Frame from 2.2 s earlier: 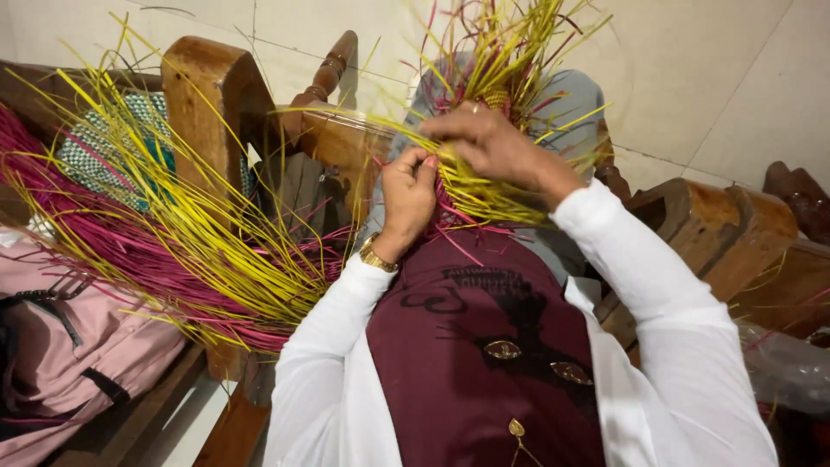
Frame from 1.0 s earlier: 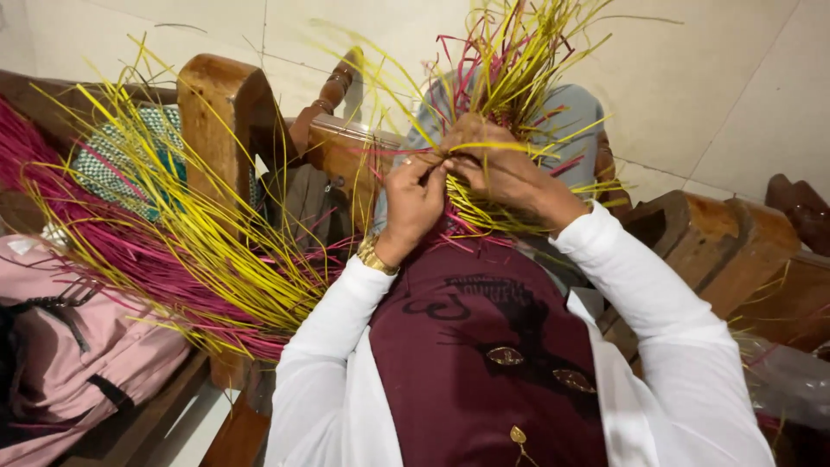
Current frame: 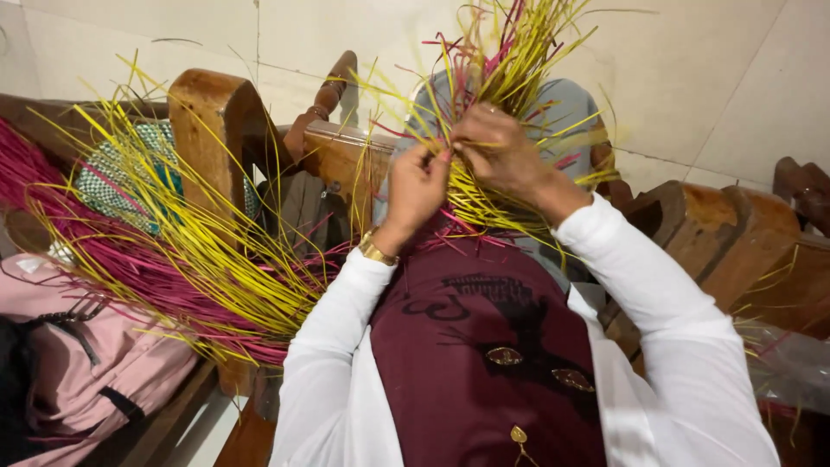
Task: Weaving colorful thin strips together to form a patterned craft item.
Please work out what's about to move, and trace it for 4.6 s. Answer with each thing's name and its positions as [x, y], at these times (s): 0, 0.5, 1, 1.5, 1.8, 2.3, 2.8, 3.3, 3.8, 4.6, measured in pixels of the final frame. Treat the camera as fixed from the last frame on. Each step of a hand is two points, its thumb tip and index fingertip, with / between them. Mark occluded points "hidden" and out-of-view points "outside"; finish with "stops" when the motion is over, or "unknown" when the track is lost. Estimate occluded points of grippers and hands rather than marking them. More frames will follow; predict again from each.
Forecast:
left hand: [443, 154]/[451, 157] [445, 152]/[449, 157] [440, 151]/[440, 149] [443, 143]/[449, 144] [448, 151]/[445, 158] [456, 144]/[461, 144] [451, 146]/[454, 146] [448, 146]/[454, 139] [455, 138]/[450, 131] [462, 146]/[452, 148]
right hand: [450, 143]/[448, 140] [460, 162]/[451, 166] [450, 150]/[448, 137] [456, 149]/[452, 138] [446, 117]/[444, 118] [462, 123]/[461, 125] [460, 129]/[457, 124] [458, 145]/[451, 132] [445, 156]/[443, 153] [471, 161]/[466, 144]

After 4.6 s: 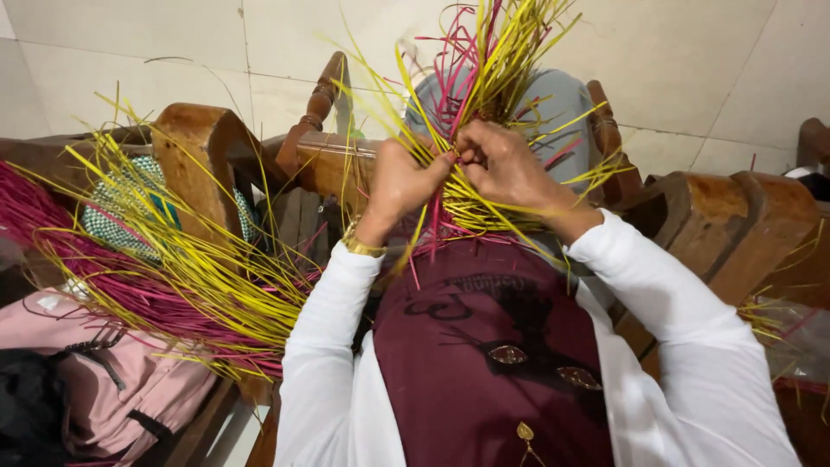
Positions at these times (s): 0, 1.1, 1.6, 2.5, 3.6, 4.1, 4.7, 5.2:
left hand: [452, 153]/[443, 154] [435, 148]/[441, 153] [438, 150]/[443, 150] [439, 147]/[445, 144] [449, 148]/[452, 145] [443, 140]/[447, 145] [423, 151]/[426, 156] [416, 154]/[420, 161]
right hand: [464, 166]/[457, 150] [449, 152]/[444, 150] [451, 131]/[454, 125] [457, 124]/[456, 132] [443, 127]/[445, 129] [448, 169]/[445, 171] [442, 176]/[452, 156] [440, 160]/[427, 152]

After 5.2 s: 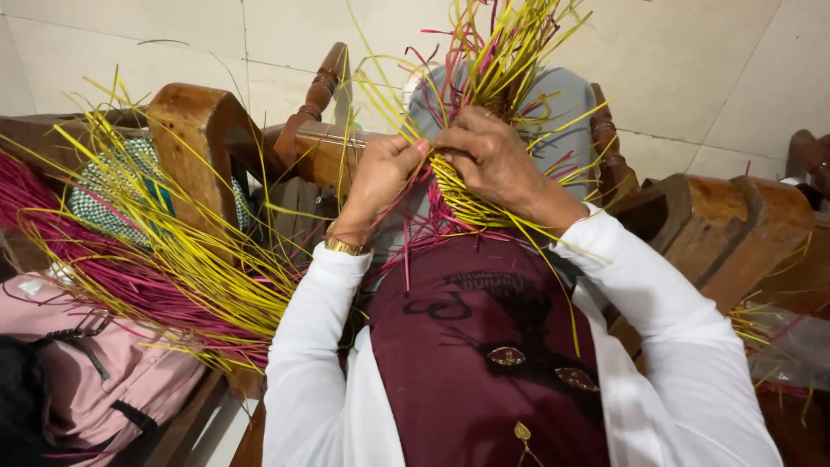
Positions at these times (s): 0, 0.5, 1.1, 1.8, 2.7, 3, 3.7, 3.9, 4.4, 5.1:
left hand: [420, 148]/[424, 156] [444, 145]/[445, 146] [450, 139]/[442, 151] [448, 147]/[439, 151] [413, 160]/[423, 169] [419, 159]/[427, 168] [436, 165]/[441, 167] [429, 164]/[436, 168] [434, 162]/[444, 162] [434, 155]/[438, 149]
right hand: [445, 155]/[433, 146] [441, 149]/[439, 148] [448, 149]/[444, 151] [438, 167]/[437, 132] [442, 161]/[425, 146] [430, 156]/[419, 155] [437, 159]/[429, 148] [436, 164]/[426, 153] [447, 176]/[443, 177] [440, 154]/[435, 143]

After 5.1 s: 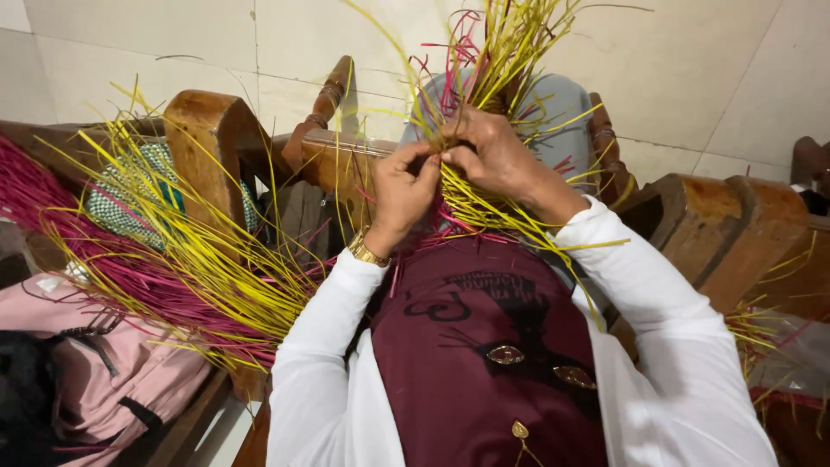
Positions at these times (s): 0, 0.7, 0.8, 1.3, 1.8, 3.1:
left hand: [434, 156]/[437, 150] [439, 148]/[444, 149] [439, 150]/[442, 148] [448, 144]/[455, 147] [449, 140]/[453, 148] [431, 167]/[432, 159]
right hand: [439, 153]/[433, 143] [444, 139]/[450, 133] [449, 144]/[457, 141] [453, 127]/[456, 125] [446, 174]/[473, 165] [436, 174]/[433, 165]

